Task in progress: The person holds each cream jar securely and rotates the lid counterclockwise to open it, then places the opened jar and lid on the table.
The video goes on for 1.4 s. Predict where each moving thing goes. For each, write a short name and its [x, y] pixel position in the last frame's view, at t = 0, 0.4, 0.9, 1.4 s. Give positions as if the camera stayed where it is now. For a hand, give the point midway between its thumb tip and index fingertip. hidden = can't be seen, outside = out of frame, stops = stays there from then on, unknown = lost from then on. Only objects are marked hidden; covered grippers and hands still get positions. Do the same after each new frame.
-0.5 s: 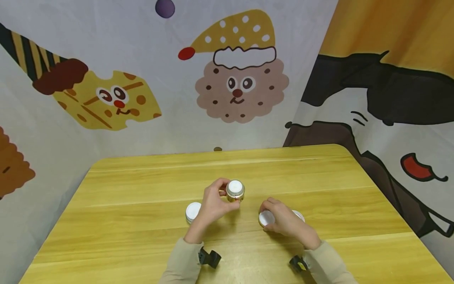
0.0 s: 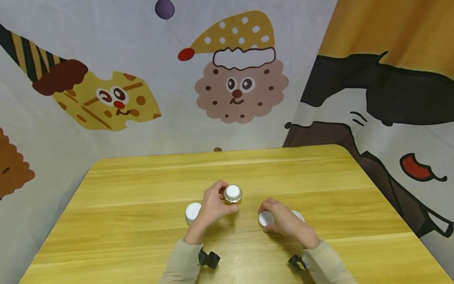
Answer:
gold cream jar with white top: [233, 195] [232, 197] [232, 205] [234, 211]
left hand: [235, 199] [235, 202] [235, 210] [236, 215]

